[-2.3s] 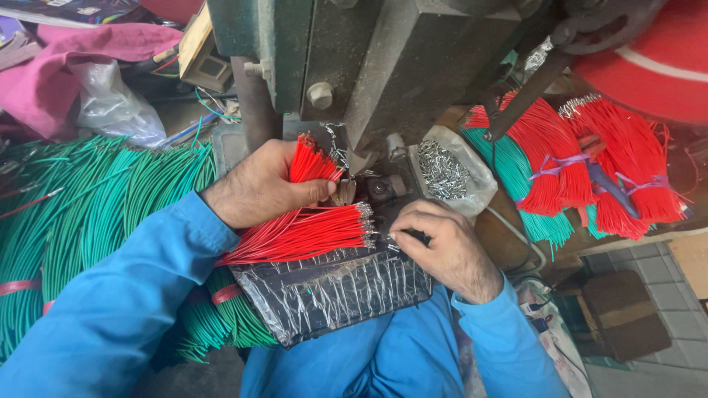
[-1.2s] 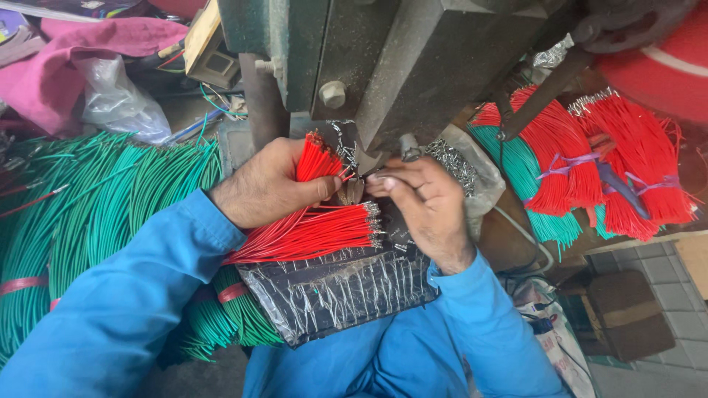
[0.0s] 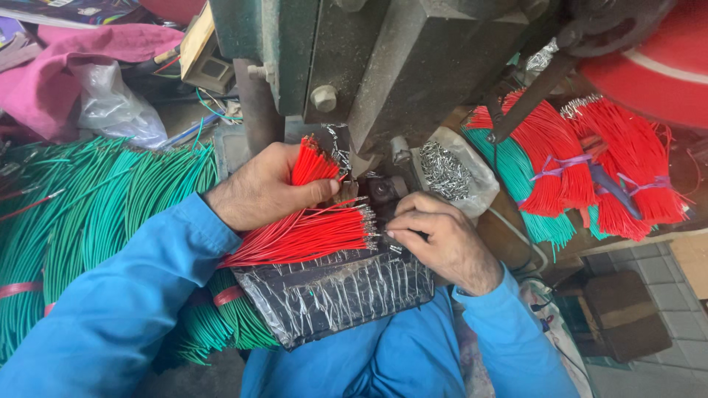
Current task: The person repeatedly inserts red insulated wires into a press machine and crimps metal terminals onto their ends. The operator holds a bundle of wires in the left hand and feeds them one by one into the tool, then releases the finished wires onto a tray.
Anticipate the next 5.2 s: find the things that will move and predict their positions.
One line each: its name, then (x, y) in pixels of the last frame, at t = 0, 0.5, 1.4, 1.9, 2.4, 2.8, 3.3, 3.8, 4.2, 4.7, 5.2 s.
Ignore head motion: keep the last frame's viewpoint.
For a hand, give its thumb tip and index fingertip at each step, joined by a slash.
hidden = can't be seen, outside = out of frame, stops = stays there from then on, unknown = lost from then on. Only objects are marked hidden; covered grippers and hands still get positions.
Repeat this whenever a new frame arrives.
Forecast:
right hand: (397, 234)/(392, 224) (392, 186)/(388, 178) (365, 187)/(361, 181) (403, 222)/(398, 216) (369, 183)/(366, 177) (363, 184)/(361, 179) (413, 237)/(405, 226) (386, 191)/(380, 183) (365, 184)/(363, 181) (362, 183)/(360, 178) (414, 232)/(412, 221)

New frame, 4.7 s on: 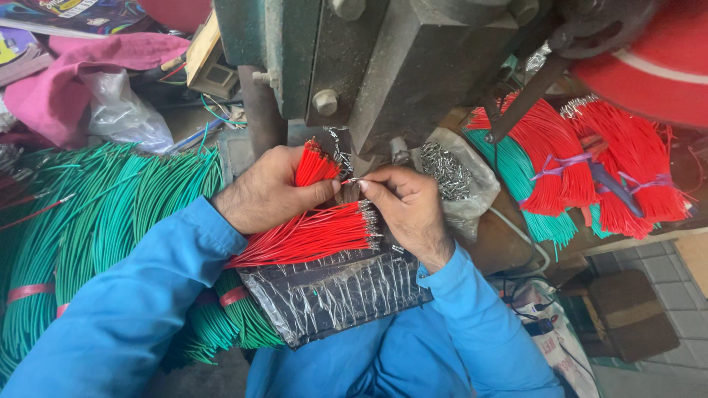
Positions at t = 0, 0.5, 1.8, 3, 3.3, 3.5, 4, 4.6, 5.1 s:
right hand: (365, 185)/(362, 179) (416, 232)/(414, 222) (381, 193)/(376, 181) (368, 185)/(366, 182) (367, 185)/(364, 181) (367, 183)/(365, 178) (393, 212)/(389, 201) (406, 215)/(404, 203) (376, 187)/(371, 176)

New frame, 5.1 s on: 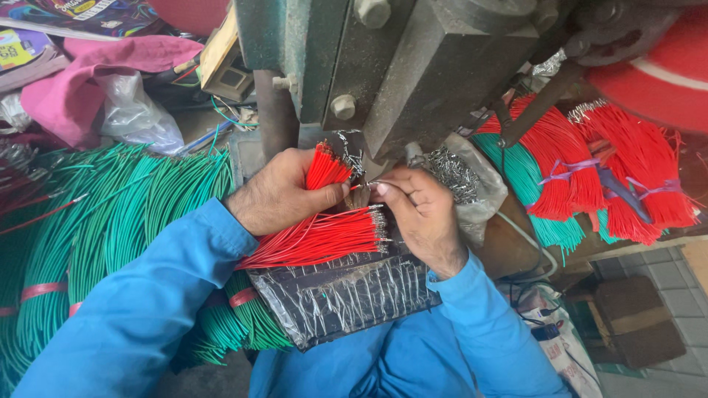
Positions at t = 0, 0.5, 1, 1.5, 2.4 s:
bundle of red wires: (324, 171) (325, 172) (320, 170) (310, 166) (249, 155)
left hand: (342, 192)/(346, 186) (347, 191)/(350, 186) (345, 191)/(347, 186) (331, 188)/(332, 182) (275, 130)/(256, 112)
right hand: (384, 190)/(380, 179) (375, 190)/(373, 184) (373, 195)/(369, 185) (395, 234)/(394, 226) (396, 221)/(395, 213)

